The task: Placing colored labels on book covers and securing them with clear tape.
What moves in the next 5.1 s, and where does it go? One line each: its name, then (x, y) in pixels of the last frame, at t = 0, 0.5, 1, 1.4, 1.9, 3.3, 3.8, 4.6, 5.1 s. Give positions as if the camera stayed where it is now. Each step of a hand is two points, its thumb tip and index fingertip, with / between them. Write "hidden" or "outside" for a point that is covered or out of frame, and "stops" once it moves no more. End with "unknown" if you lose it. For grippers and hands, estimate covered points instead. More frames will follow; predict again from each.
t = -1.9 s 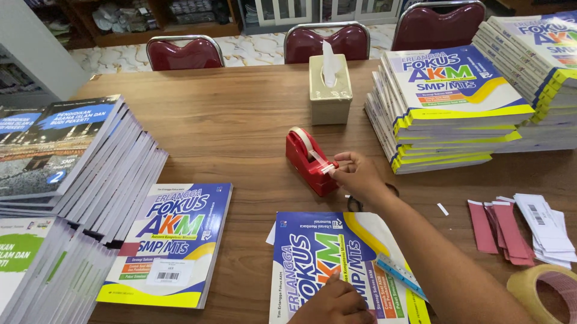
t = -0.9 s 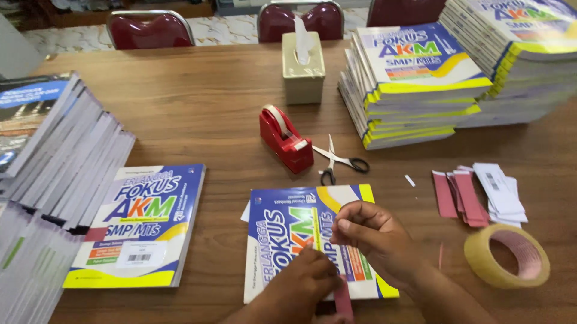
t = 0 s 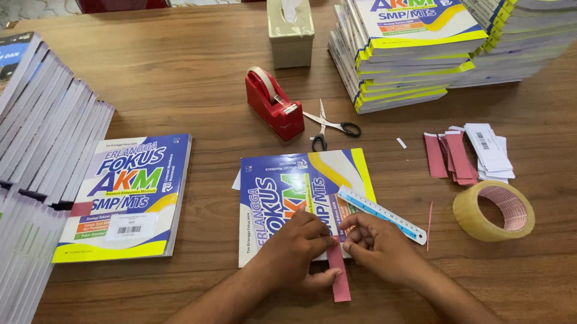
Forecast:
wide roll of clear tape: (493, 211) (493, 211) (493, 211) (493, 211) (493, 211) (504, 198) (378, 164) (355, 209) (345, 206)
blue and white ruler: (382, 214) (382, 214) (382, 214) (382, 214) (378, 216) (403, 192) stops
left hand: (337, 273)/(336, 245) (338, 273)/(334, 245) (335, 274)/(336, 242) (334, 271)/(334, 241) (320, 270)/(332, 221) (444, 220)/(451, 168) (379, 207)/(348, 134) (357, 253)/(314, 173) (351, 250)/(306, 180)
right hand: (349, 247)/(342, 231) (344, 254)/(340, 246) (351, 243)/(348, 238) (341, 248)/(361, 247) (369, 227)/(366, 210) (489, 234)/(495, 213) (385, 209)/(383, 181) (358, 251)/(360, 235) (360, 247)/(347, 227)

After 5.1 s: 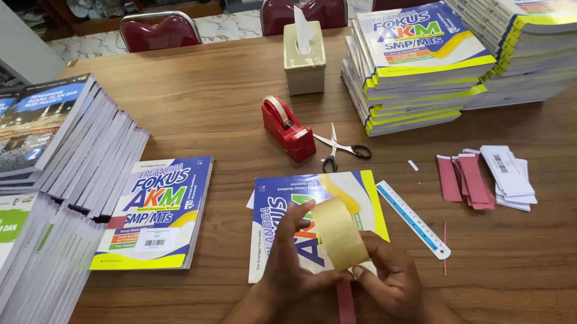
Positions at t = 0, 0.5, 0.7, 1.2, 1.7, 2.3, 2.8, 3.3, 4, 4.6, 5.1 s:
wide roll of clear tape: (340, 233) (341, 237) (338, 238) (343, 233) (338, 236) (347, 230) (341, 239) (342, 239) (350, 234) (356, 229) (363, 233)
left hand: (347, 277)/(302, 207) (334, 295)/(296, 196) (341, 286)/(316, 205) (339, 253)/(332, 238) (343, 278)/(311, 210) (345, 265)/(318, 207) (346, 280)/(317, 209) (349, 279)/(319, 218) (330, 247)/(316, 215) (333, 252)/(329, 241) (331, 250)/(330, 244)
right hand: (358, 274)/(345, 254) (357, 283)/(342, 256) (357, 281)/(340, 258) (367, 273)/(345, 249) (361, 277)/(346, 264) (367, 269)/(354, 239) (365, 273)/(348, 249) (365, 277)/(344, 248) (348, 271)/(340, 247) (344, 266)/(343, 245) (342, 266)/(344, 239)

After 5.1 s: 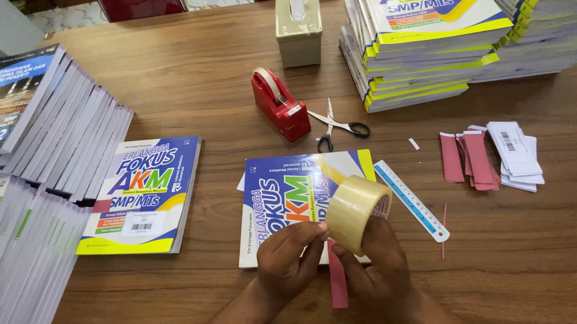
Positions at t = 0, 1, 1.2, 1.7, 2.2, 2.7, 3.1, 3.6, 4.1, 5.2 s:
Erlangga Fokus AKM book: (313, 206) (313, 206) (313, 206) (313, 206) (313, 206) (313, 206) (313, 206) (313, 206) (309, 202) (314, 225)
pink paper label: (338, 275) (338, 275) (338, 275) (338, 275) (338, 275) (338, 275) (338, 275) (338, 275) (350, 289) (349, 270)
wide roll of clear tape: (358, 215) (358, 215) (356, 212) (351, 212) (353, 211) (347, 212) (336, 217) (331, 218) (324, 250) (359, 316)
left hand: (323, 233)/(322, 228) (325, 238)/(320, 229) (324, 236)/(322, 233) (320, 235)/(316, 232) (327, 238)/(323, 228) (319, 232)/(315, 226) (318, 234)/(314, 236) (317, 231)/(309, 232) (299, 233)/(296, 231) outside
right hand: (334, 250)/(337, 222) (337, 251)/(336, 226) (340, 249)/(339, 234) (335, 248)/(342, 237) (336, 249)/(339, 233) (334, 252)/(340, 233) (330, 253)/(338, 244) (332, 255)/(334, 235) (354, 207)/(346, 185) outside/(344, 312)

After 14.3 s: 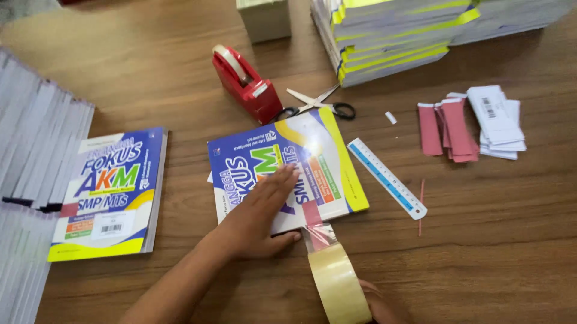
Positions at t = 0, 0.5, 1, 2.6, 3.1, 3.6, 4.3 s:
Erlangga Fokus AKM book: (284, 171) (291, 179) (339, 281) (282, 216) (287, 212) (286, 222) (279, 231)
pink paper label: (316, 224) (319, 224) (358, 246) (285, 181) hidden hidden (235, 190)
wide roll of clear tape: hidden (340, 287) (403, 256) hidden hidden (308, 223) (279, 180)
left hand: (298, 236)/(299, 175) (282, 231)/(277, 208) (267, 244)/(237, 246) (273, 236)/(283, 167) (276, 225)/(303, 191) (273, 224)/(294, 182) (215, 244)/(205, 202)

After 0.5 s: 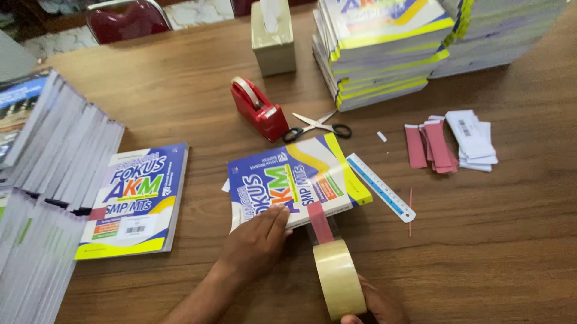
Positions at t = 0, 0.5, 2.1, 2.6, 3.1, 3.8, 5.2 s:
Erlangga Fokus AKM book: (296, 184) (333, 236) (288, 219) (292, 215) (291, 225) (285, 232) (316, 225)
pink paper label: (320, 222) (345, 206) (290, 189) hidden hidden (248, 195) (262, 238)
wide roll of clear tape: (339, 279) (397, 261) hidden hidden (310, 227) (286, 188) (291, 209)
left hand: (288, 230)/(285, 209) (282, 210)/(260, 214) (280, 236)/(288, 178) (282, 226)/(306, 198) (280, 226)/(298, 190) (230, 242)/(224, 204) (255, 221)/(255, 204)
right hand: (342, 322)/(335, 280) (396, 239)/(378, 240) unknown

